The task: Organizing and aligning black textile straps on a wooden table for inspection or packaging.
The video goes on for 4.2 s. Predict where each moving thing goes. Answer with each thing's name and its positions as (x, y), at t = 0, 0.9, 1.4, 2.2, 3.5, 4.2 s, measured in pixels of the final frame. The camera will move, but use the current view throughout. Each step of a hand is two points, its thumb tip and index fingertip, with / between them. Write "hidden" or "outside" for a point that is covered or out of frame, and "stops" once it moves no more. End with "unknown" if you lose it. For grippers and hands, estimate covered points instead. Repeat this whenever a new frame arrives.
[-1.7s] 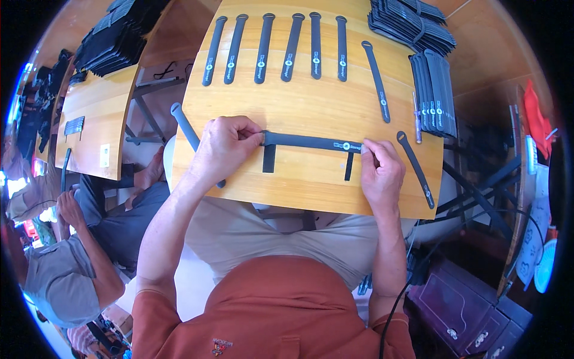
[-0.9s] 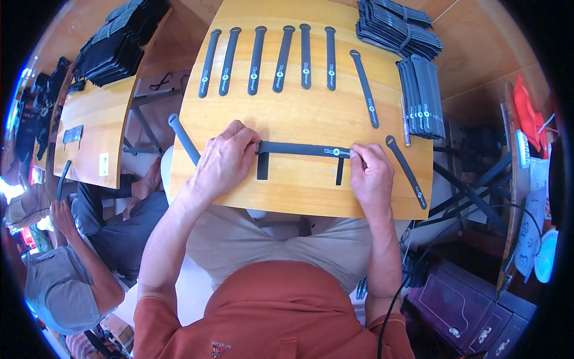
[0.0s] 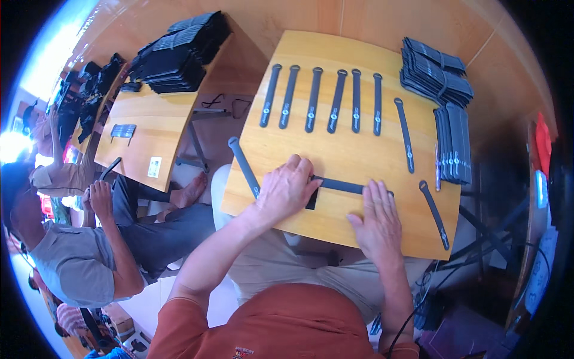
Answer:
black strap with logo: (247, 170) (249, 175) (251, 206) (309, 234) (345, 192) (346, 190)
left hand: (316, 183)/(305, 175) (256, 228)/(248, 221) (254, 227)/(263, 227) (271, 216)/(282, 212) (301, 184)/(301, 182) (299, 183)/(299, 182)
right hand: (348, 217)/(367, 188) (270, 228)/(265, 211) (278, 251)/(273, 241) (353, 250)/(353, 246) (392, 205)/(391, 197) (392, 201)/(394, 198)

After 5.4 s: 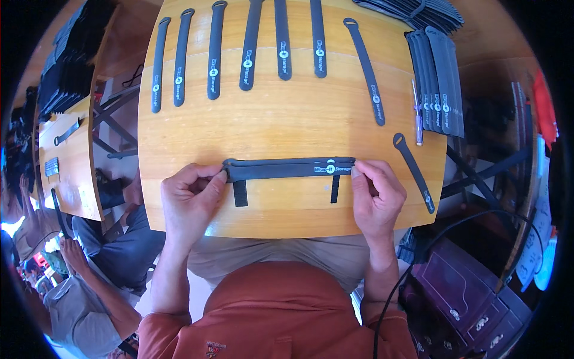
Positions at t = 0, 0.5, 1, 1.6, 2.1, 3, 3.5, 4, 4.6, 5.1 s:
black strap with logo: (289, 170) (290, 170) (291, 169) (290, 168) (290, 170) (288, 168) (289, 165) (290, 160) (289, 154) (290, 155)
left hand: (222, 174)/(221, 174) (222, 175)/(222, 175) (226, 176)/(225, 173) (227, 176)/(225, 173) (224, 175)/(223, 174) (223, 173)/(222, 173) (227, 171)/(225, 170) (229, 168)/(226, 163) (246, 162)/(225, 158) (231, 163)/(226, 160)
right hand: (358, 171)/(358, 165) (358, 170)/(358, 164) (360, 168)/(361, 162) (359, 168)/(360, 161) (358, 169)/(359, 165) (356, 169)/(355, 164) (358, 169)/(358, 162) (357, 164)/(355, 160) (272, 195)/(282, 160) (335, 184)/(349, 157)

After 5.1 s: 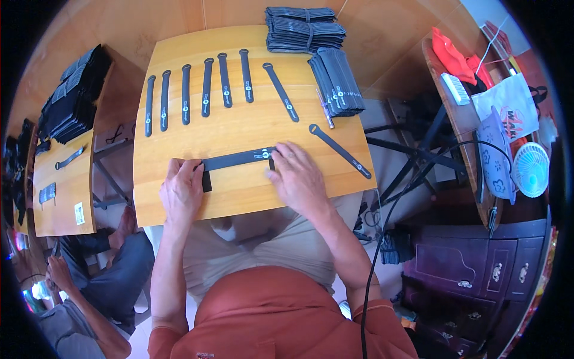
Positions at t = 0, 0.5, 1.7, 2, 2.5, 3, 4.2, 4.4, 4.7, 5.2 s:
black strap with logo: (342, 151) (323, 141) (244, 179) (243, 171) (238, 162) (239, 164) (240, 168) stops
left hand: (200, 166)/(196, 165) (199, 174)/(197, 169) (202, 186)/(205, 186) (199, 179)/(201, 179) (193, 175)/(194, 173) (196, 174)/(195, 171) (195, 182)/(193, 179) stops
right hand: (275, 171)/(281, 150) (326, 150)/(328, 141) (280, 183)/(273, 177) (282, 165)/(277, 163) (284, 155)/(281, 151) (287, 156)/(288, 152) (288, 159)/(286, 154) stops

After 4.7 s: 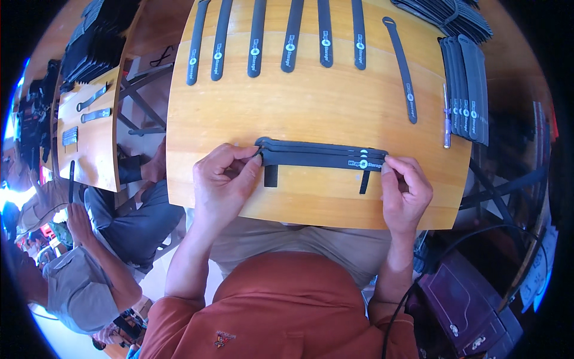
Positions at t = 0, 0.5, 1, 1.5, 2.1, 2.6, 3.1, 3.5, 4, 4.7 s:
left hand: (256, 160)/(253, 157) (256, 161)/(253, 157) (253, 159)/(252, 155) (253, 159)/(252, 156) (253, 159)/(251, 155) (255, 158)/(253, 154) (254, 159)/(252, 155) (256, 158)/(253, 153) (256, 154)/(254, 149) (258, 152)/(254, 143)

